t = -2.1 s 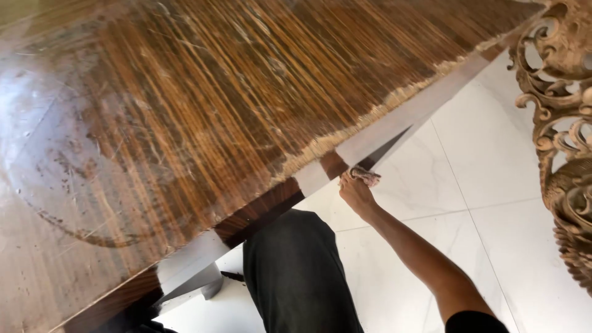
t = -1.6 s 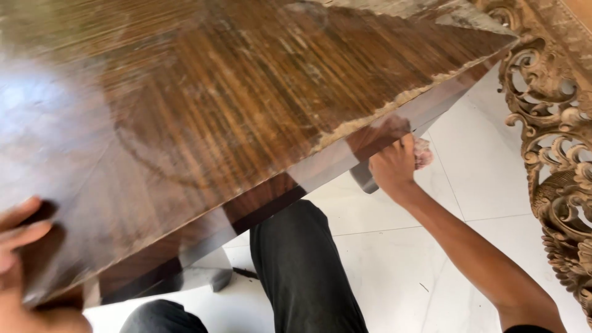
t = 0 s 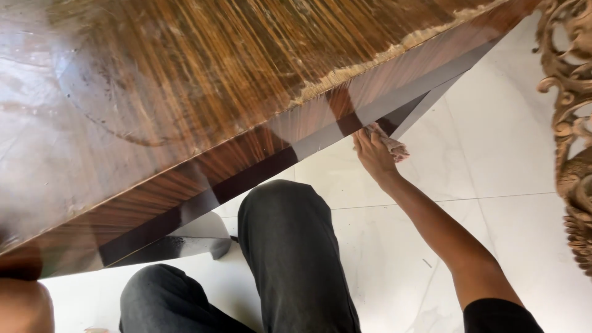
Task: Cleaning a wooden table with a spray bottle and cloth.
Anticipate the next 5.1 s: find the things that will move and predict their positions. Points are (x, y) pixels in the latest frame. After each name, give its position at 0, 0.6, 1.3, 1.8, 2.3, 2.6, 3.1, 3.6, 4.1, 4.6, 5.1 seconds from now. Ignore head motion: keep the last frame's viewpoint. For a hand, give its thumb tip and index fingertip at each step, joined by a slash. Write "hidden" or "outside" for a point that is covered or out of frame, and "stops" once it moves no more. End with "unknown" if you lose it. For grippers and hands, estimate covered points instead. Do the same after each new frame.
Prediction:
beige cleaning cloth: (390, 145) (351, 181) (199, 242) (209, 236) (173, 225) (176, 244) (178, 235) (158, 232) (174, 209) (155, 228) (180, 235)
right hand: (366, 148)/(359, 130) (353, 173)/(350, 164) (211, 199)/(206, 198) (210, 205)/(207, 196) (186, 229)/(201, 208) (180, 239)/(187, 229) (187, 231)/(192, 222) (166, 223)/(165, 216) (183, 198)/(182, 202) (176, 211)/(174, 216) (196, 224)/(196, 223)

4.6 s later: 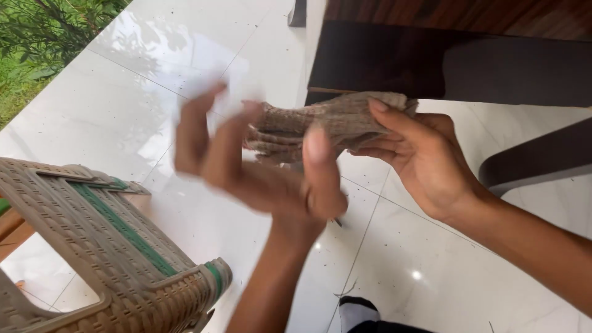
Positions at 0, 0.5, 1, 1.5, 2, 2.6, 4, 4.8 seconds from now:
beige cleaning cloth: (328, 122) (334, 152) (338, 148) (325, 164) (323, 181) (294, 192) (307, 155) (336, 109)
left hand: (323, 107)/(252, 85) (306, 151)/(281, 144) (316, 142)/(286, 145) (305, 160)/(279, 160) (306, 178)/(293, 183) (282, 192)/(275, 192) (310, 159)/(265, 146) (345, 105)/(289, 81)
right hand: (384, 106)/(357, 119) (362, 147)/(348, 150) (367, 143)/(359, 148) (354, 161)/(349, 163) (346, 181)/(356, 190) (307, 193)/(330, 207) (330, 161)/(326, 169) (380, 125)/(360, 140)

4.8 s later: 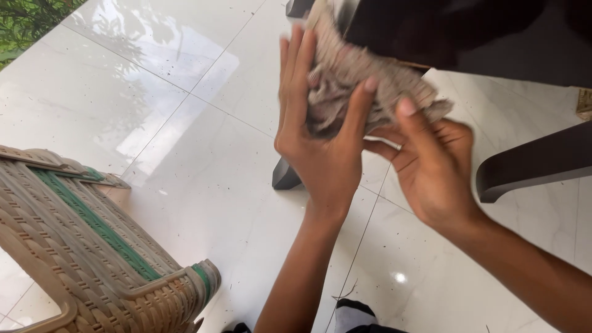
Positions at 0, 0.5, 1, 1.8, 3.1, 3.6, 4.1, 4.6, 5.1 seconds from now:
beige cleaning cloth: (363, 85) (379, 130) (362, 114) (414, 128) (392, 135) (408, 139) (385, 145) (397, 134) (412, 135)
left hand: (373, 81)/(313, 46) (366, 145)/(335, 130) (328, 116)/(310, 108) (260, 83)/(267, 64) (279, 67)/(288, 73) (300, 53)/(312, 58) (295, 53)/(301, 60) (318, 57)/(320, 60) (335, 67)/(342, 66)
right hand: (410, 106)/(384, 123) (401, 135)/(384, 140) (390, 143)/(369, 155) (434, 138)/(414, 117) (412, 129)/(393, 96) (429, 129)/(402, 123) (403, 116)/(391, 113) (426, 122)/(406, 88) (438, 123)/(415, 101)

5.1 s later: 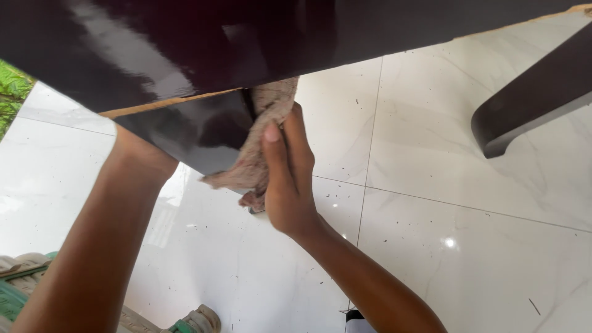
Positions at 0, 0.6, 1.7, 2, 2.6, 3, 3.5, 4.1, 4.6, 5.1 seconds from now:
beige cleaning cloth: (257, 148) (263, 159) (236, 151) (225, 165) (240, 187) (264, 165) (284, 175) (288, 182) (318, 148) outside
left hand: (175, 94)/(182, 90) (176, 83)/(188, 82) (157, 72)/(184, 70) (110, 58)/(166, 53) (97, 48)/(122, 16) (144, 62)/(186, 66) (187, 73)/(200, 82) (176, 63)/(205, 68) (172, 47)/(209, 44) (137, 46)/(183, 57)
right hand: (272, 128)/(257, 106) (275, 125)/(259, 103) (249, 90)/(232, 83) (236, 112)/(239, 86) (238, 173)/(250, 141) (269, 158)/(273, 137) (293, 159)/(282, 142) (296, 167)/(281, 172) (319, 156)/(345, 116) unknown

